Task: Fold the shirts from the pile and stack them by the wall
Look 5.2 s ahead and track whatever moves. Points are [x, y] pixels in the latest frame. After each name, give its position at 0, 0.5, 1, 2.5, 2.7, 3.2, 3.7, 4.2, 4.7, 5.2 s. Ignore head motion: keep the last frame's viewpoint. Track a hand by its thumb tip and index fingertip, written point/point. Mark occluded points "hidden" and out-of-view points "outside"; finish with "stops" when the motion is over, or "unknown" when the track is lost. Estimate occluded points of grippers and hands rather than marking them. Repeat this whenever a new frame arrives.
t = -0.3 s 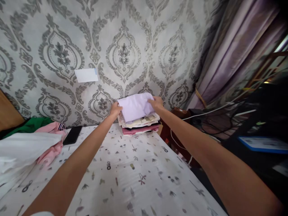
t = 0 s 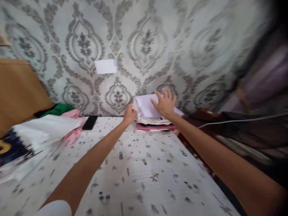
white shirt: [45, 132] [42, 132] [21, 146] outside outside outside outside outside outside [81, 211]
pink shirt with striped cuffs: [73, 123] [73, 123] [73, 123] [73, 123] [73, 123] [70, 121] [42, 111] [48, 122] [38, 123] [38, 123]
left hand: [136, 113]/[136, 107] [75, 134]/[77, 127] [37, 129]/[43, 131] [52, 154]/[52, 152] [53, 157]/[59, 153] [69, 130]/[70, 128] [14, 112]/[11, 109] [14, 127]/[7, 122] [55, 170]/[63, 164] [55, 135]/[63, 131]
right hand: [153, 101]/[156, 93] [143, 107]/[144, 103] [87, 145]/[88, 129] [134, 180]/[135, 166] [145, 185]/[145, 171] [130, 193]/[129, 182] [129, 193]/[129, 182] [127, 196]/[129, 182] [137, 205]/[130, 205] [133, 131]/[135, 131]

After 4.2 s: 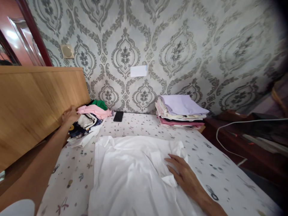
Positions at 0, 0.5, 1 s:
white shirt: [136, 174] [137, 182] [135, 167]
left hand: [78, 111]/[73, 107] [106, 143]/[108, 141] [103, 120]/[105, 118]
right hand: [167, 164]/[163, 158] [175, 169]/[168, 170] [165, 121]/[166, 121]

